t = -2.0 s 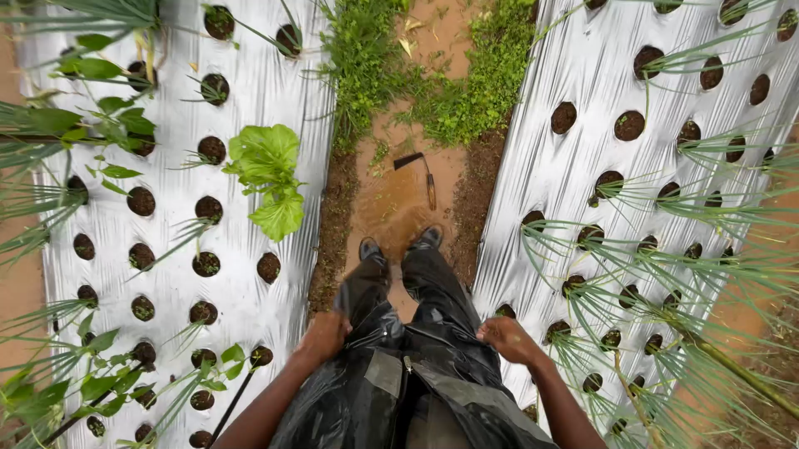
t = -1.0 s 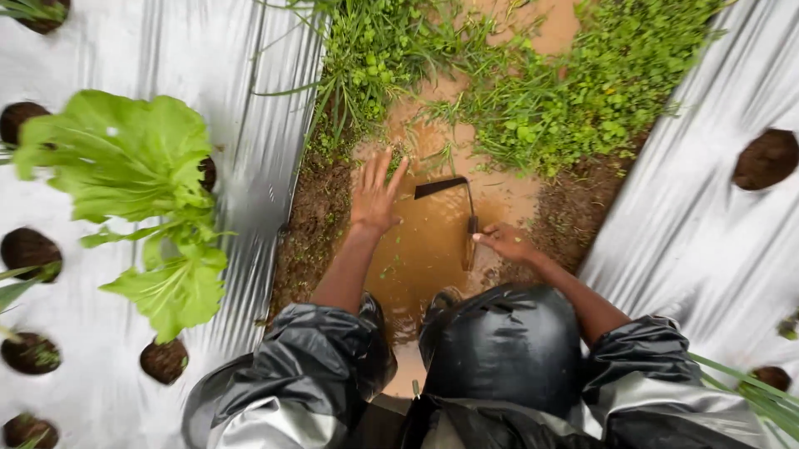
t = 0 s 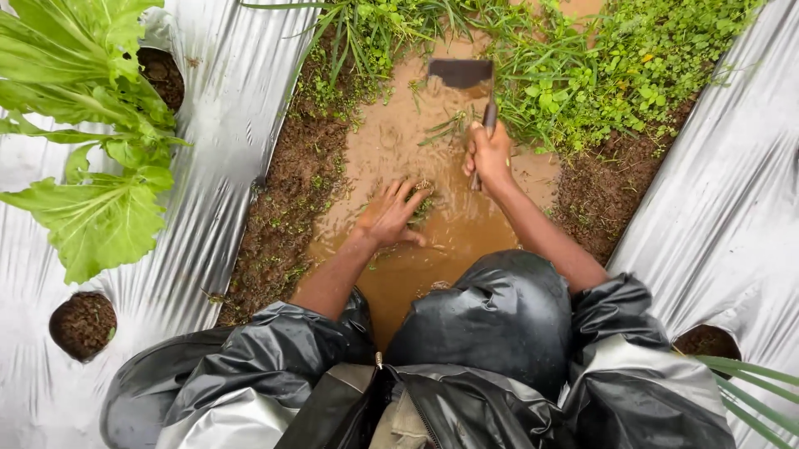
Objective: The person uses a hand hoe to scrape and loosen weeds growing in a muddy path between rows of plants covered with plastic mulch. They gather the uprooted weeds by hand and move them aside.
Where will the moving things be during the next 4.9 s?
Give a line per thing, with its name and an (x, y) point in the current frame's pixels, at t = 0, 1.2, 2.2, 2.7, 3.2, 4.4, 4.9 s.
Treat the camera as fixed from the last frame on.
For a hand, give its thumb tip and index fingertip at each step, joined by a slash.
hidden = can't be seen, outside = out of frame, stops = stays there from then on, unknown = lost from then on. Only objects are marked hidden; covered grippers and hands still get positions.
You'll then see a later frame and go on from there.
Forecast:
small hand hoe with wooden handle: (491, 102) hidden (599, 140) (658, 133) (667, 136) (626, 125) (626, 125)
clump of muddy green weeds: (419, 202) hidden (497, 139) (493, 136) (507, 136) (498, 126) (498, 126)
left hand: (425, 249)/(428, 193) (469, 52)/(491, 53) (475, 140)/(493, 147) (480, 140)/(491, 140) (496, 139)/(505, 142) (446, 251)/(454, 275) (434, 238)/(457, 252)

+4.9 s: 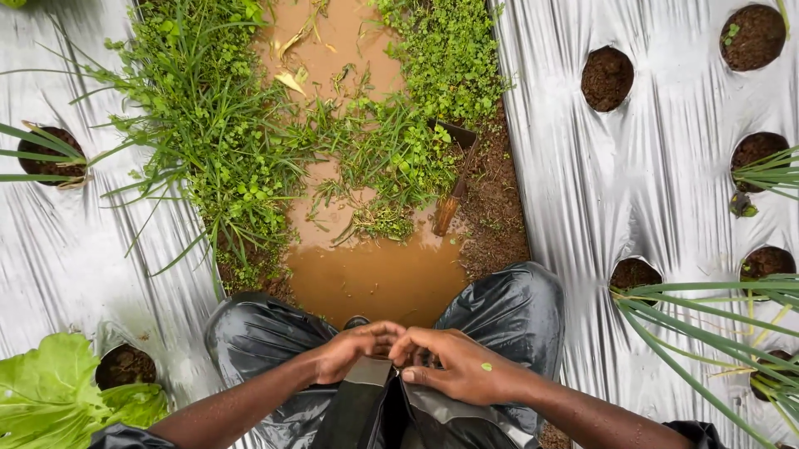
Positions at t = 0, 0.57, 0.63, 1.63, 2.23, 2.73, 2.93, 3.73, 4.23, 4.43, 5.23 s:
left hand: (382, 352)/(408, 343) (383, 379)/(403, 371) (374, 368)/(397, 369) (391, 382)/(428, 359) (441, 426)/(443, 427) (437, 398)/(430, 394) (445, 397)/(442, 386) outside/(384, 447) outside unknown
right hand: (400, 375)/(393, 362) (405, 381)/(400, 369) (408, 379)/(413, 376) outside (447, 420)/(424, 410) (442, 324)/(414, 314) (427, 354)/(412, 356) outside unknown

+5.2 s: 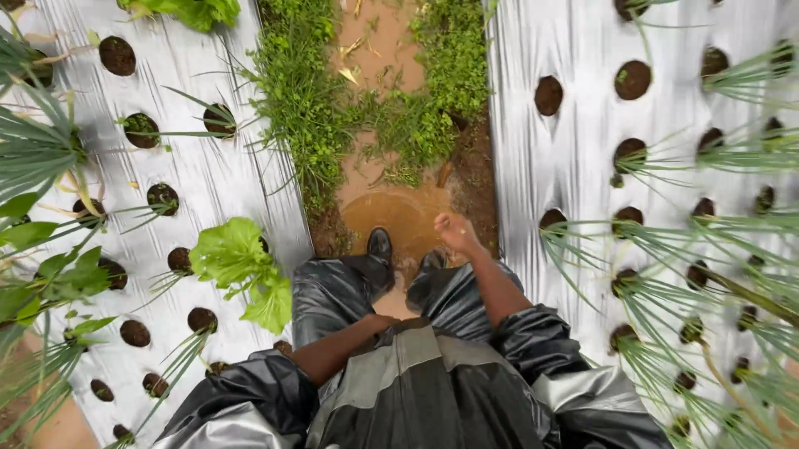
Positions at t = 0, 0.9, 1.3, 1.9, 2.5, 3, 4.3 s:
small hand hoe with wooden handle: (451, 152) (473, 148) (457, 165) (446, 160) (445, 154) (454, 165) (437, 172)
left hand: (400, 330)/(406, 318) (409, 194)/(429, 167) (410, 170)/(425, 157) (412, 170)/(425, 154) (418, 164)/(433, 149) (410, 168)/(433, 153) (407, 164)/(429, 158)
right hand: (431, 228)/(433, 223) (460, 155)/(463, 158) (444, 167)/(441, 168) (436, 164)/(433, 164) (437, 157)/(431, 162) (447, 167)/(441, 169) (431, 174)/(424, 177)

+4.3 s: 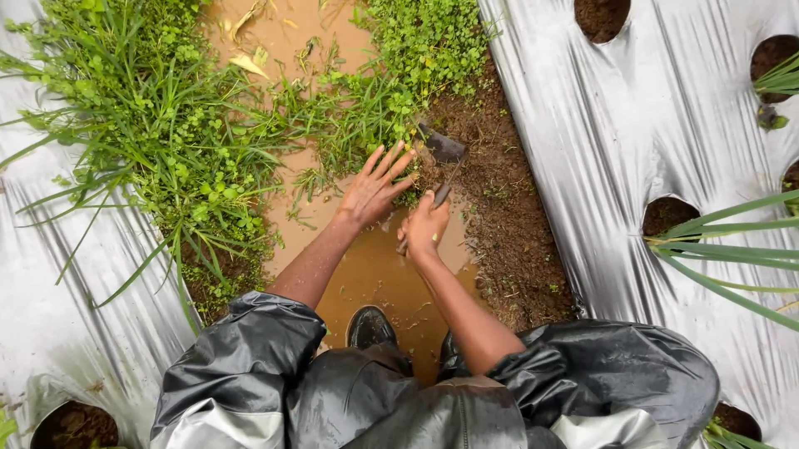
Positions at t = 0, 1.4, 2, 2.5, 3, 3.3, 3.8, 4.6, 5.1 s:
small hand hoe with wooden handle: (449, 178) (504, 177) (458, 185) (475, 177) (471, 181) (454, 193) (454, 190) (470, 153) (464, 169)
left hand: (384, 193)/(418, 174) (388, 204)/(400, 177) (392, 202)/(395, 155) (388, 207)/(407, 161) (388, 190)/(396, 185) (390, 181)/(393, 179) (381, 183)/(407, 141) (392, 175)/(400, 164) (387, 170)/(393, 169)
right hand: (431, 195)/(420, 204) (472, 201)/(466, 203) (444, 209)/(446, 215) (452, 203)/(449, 209) (452, 211)/(452, 214) (439, 220)/(445, 221) (439, 216)/(441, 220) (452, 180)/(449, 186) (444, 195)/(447, 202)

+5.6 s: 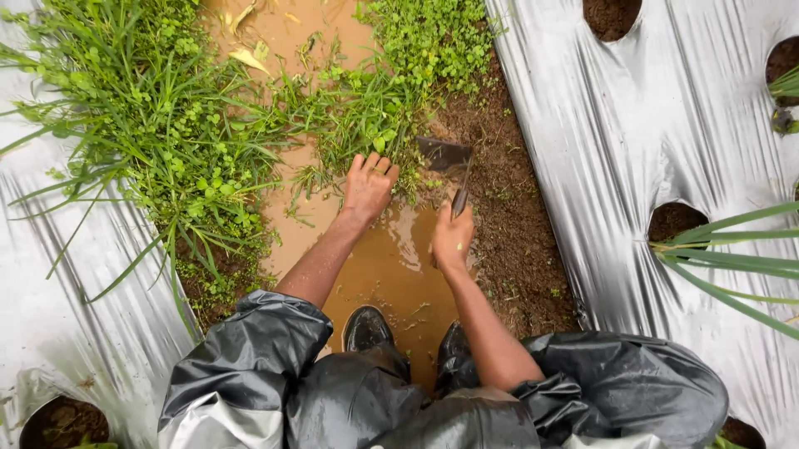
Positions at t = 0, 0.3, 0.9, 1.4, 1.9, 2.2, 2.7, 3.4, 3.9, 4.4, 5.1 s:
small hand hoe with wooden handle: (466, 178) (449, 151) (493, 176) (487, 176) (486, 178) (485, 177) (484, 176) (482, 169) (463, 155) (459, 168) (441, 180)
clump of muddy green weeds: (401, 175) (400, 171) (388, 135) (403, 203) (391, 173) (411, 208) (391, 177) (365, 183) (376, 176) (375, 172) (367, 182)
left hand: (385, 170)/(389, 171) (380, 175)/(391, 171) (370, 128)/(373, 108) (382, 215)/(391, 214) (362, 199)/(371, 186) (387, 213)/(394, 207) (359, 186)/(365, 171) (344, 191)/(361, 169) (381, 184)/(396, 151) (381, 169)/(390, 163) (371, 180)/(379, 177)
right hand: (447, 199)/(443, 207) (439, 170)/(434, 177) (470, 194)/(465, 204) (462, 197)/(457, 207) (461, 199)/(459, 209) (461, 199)/(459, 209) (463, 201)/(460, 210) (459, 190)/(455, 200) (446, 172)/(441, 181) (444, 180)/(438, 186) (430, 199)/(426, 201)

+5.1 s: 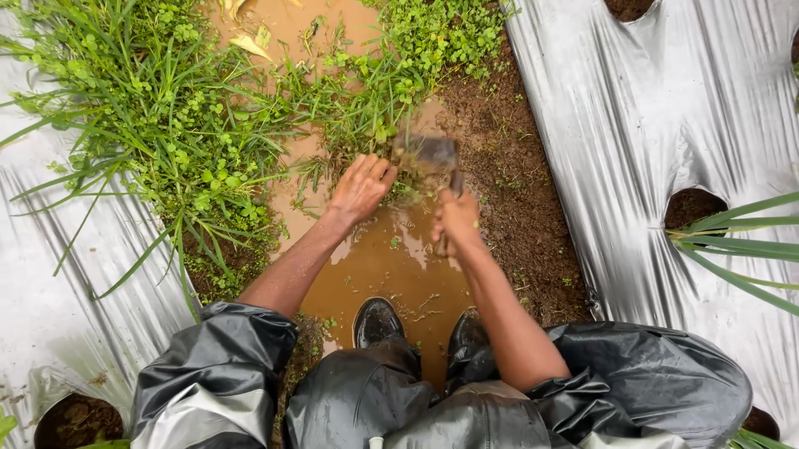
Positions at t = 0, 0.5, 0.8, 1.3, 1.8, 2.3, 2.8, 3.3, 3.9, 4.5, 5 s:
small hand hoe with wooden handle: (454, 175) (450, 134) (482, 79) (509, 123) (474, 96) (460, 111) (454, 96) (433, 92) (417, 120) (447, 170) (459, 189)
clump of muddy green weeds: (385, 178) (332, 168) (347, 189) (364, 195) (387, 189) (404, 192) (404, 197) (403, 196) (400, 192) (402, 195) (413, 210)
left hand: (381, 175)/(389, 172) (321, 179)/(322, 156) (351, 225)/(354, 179) (354, 183)/(364, 178) (380, 192)/(391, 181) (396, 186)/(402, 183) (395, 197)/(406, 185) (401, 198)/(410, 187) (401, 195)/(413, 162) (413, 196)/(426, 163) (419, 219)/(435, 190)
right hand: (443, 194)/(439, 197) (446, 161)/(444, 168) (490, 111)/(512, 110) (508, 153)/(514, 165) (467, 123)/(467, 139) (460, 131)/(456, 141) (443, 123)/(441, 133) (428, 116)/(428, 127) (417, 131)/(420, 146) (450, 191)/(453, 202) (466, 208)/(471, 219)

